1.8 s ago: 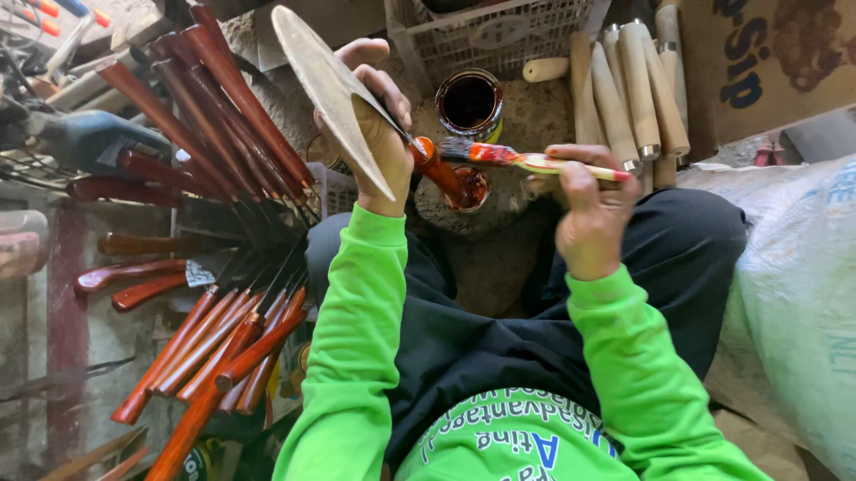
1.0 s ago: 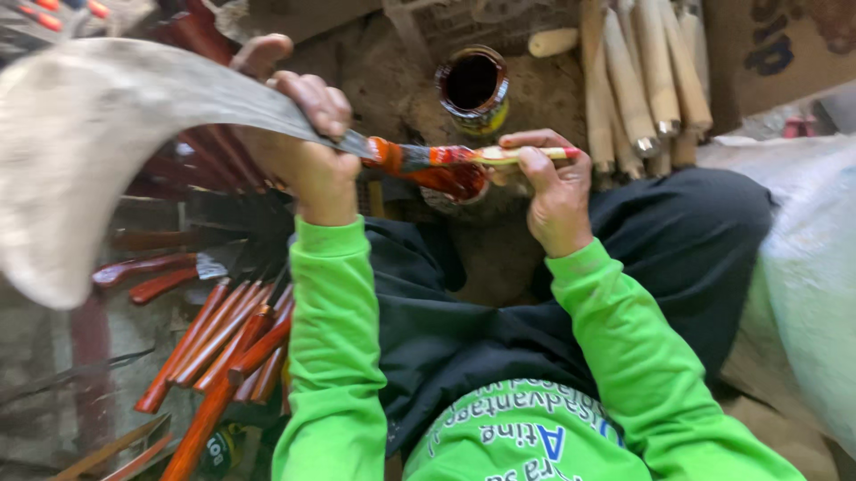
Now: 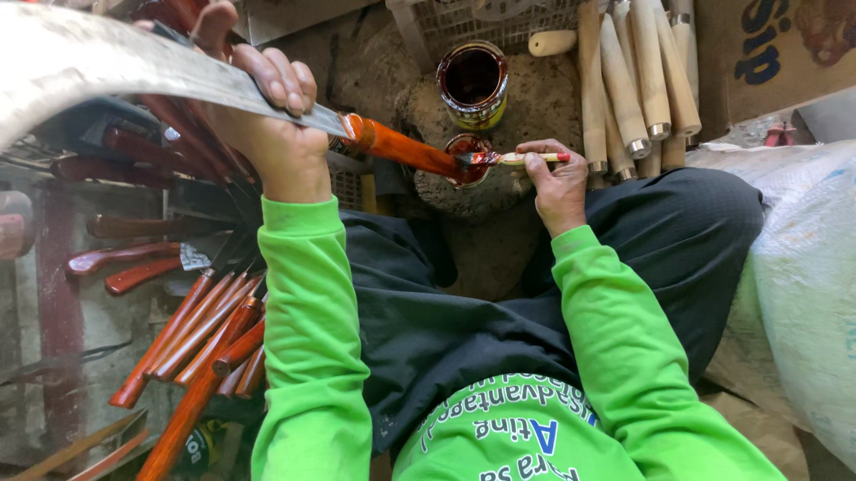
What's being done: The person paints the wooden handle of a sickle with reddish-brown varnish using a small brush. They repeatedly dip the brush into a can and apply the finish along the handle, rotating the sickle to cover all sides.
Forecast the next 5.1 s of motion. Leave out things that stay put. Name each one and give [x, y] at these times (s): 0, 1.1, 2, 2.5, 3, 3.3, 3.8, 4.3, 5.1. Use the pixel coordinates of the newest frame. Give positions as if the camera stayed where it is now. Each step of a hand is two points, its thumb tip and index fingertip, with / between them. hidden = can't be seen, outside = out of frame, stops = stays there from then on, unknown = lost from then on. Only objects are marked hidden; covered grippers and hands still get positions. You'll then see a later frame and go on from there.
sickle with varnished wooden handle: [254, 96] [227, 119] [214, 127] [216, 129] [214, 133] [135, 128] [86, 126] [193, 127] [90, 104]
small paintbrush with red-tipped handle: [512, 159] [516, 162] [485, 158] [468, 148] [474, 148] [493, 152] [502, 153] [465, 126] [502, 151]
left hand: [191, 22]/outside [132, 56]/[162, 12] [127, 75]/[176, 32] [139, 72]/[204, 32] [109, 63]/[178, 18] outside outside [100, 61]/[170, 17] outside
right hand: [520, 139]/[509, 133] [524, 143]/[515, 141] [510, 143]/[492, 137] [504, 131]/[483, 128] [506, 135]/[488, 131] [513, 133]/[499, 131] [520, 129]/[508, 128] [516, 109]/[494, 105] [523, 129]/[510, 127]

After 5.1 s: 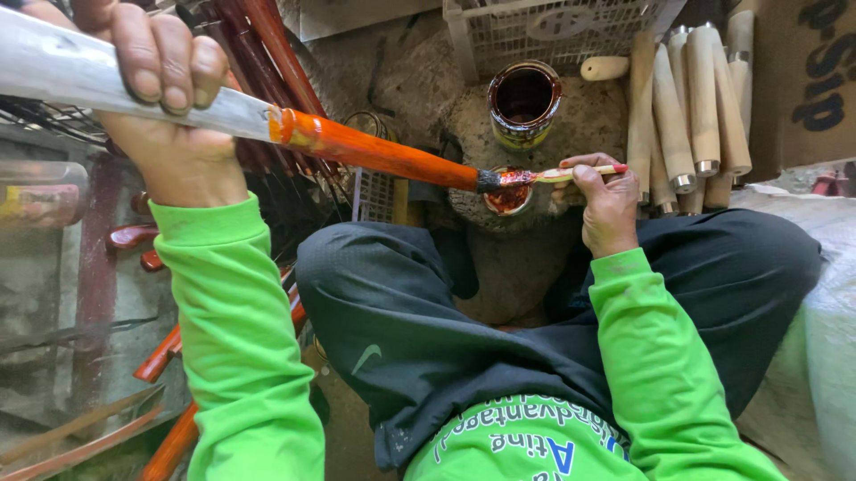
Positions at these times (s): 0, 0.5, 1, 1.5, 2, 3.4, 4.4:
sickle with varnished wooden handle: [174, 96] [193, 129] [261, 165] [228, 155] [131, 103] [297, 54] [380, 54]
small paintbrush with red-tipped handle: [551, 175] [564, 158] [506, 162] [535, 177] [549, 175] [519, 187] [601, 193]
left hand: outside/[106, 29] [71, 53]/outside [192, 102]/[275, 85] [108, 90]/[199, 37] outside outside outside
right hand: [576, 155]/[562, 152] [603, 148]/[588, 142] [567, 145]/[540, 141] [567, 162]/[549, 162] [576, 153]/[560, 153] [554, 193]/[538, 179] [635, 196]/[621, 183]

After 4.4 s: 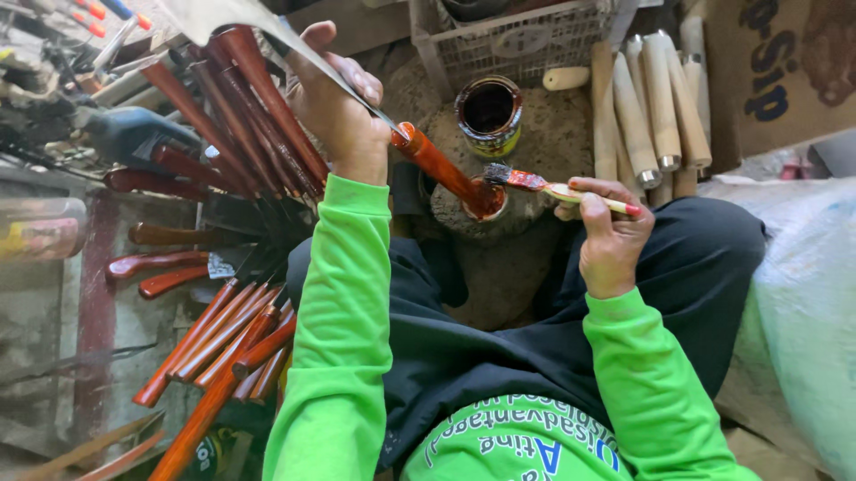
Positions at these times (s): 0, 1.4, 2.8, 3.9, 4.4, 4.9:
sickle with varnished wooden handle: [341, 80] [395, 73] [420, 96] [393, 94] [372, 78] [333, 70]
small paintbrush with red-tipped handle: [560, 192] [555, 174] [561, 167] [538, 179] [541, 186] [539, 187]
left hand: [273, 18]/[323, 6] [375, 52]/[386, 51] [444, 111]/[433, 100] [409, 94]/[401, 99] [394, 70]/[386, 85] [357, 61]/[350, 70]
right hand: [591, 193]/[578, 182] [594, 179]/[575, 166] [607, 175]/[591, 161] [567, 177]/[552, 169] [558, 173]/[546, 167] [553, 169]/[541, 166]

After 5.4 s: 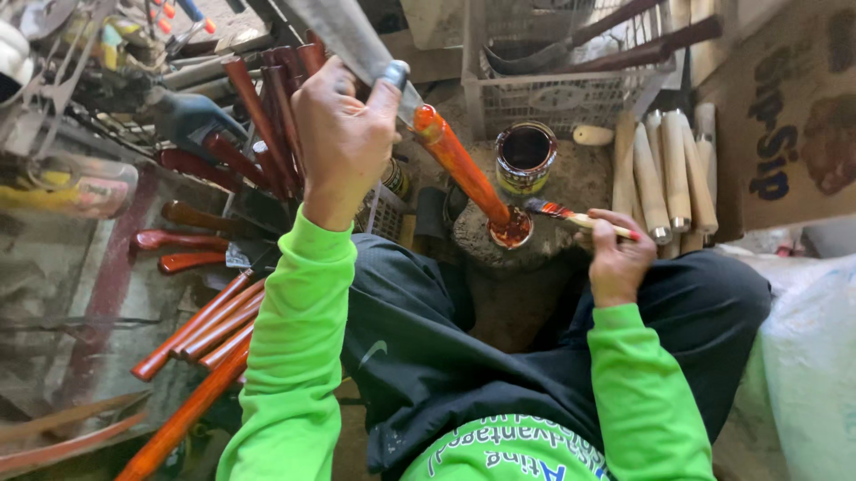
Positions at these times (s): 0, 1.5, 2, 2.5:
sickle with varnished wooden handle: [385, 73] hidden [454, 67] [492, 104]
small paintbrush with red-tipped handle: [580, 219] [537, 240] [608, 200] [602, 214]
right hand: [600, 211]/[590, 203] [547, 235]/[542, 224] [659, 216]/[641, 197] [648, 221]/[630, 205]

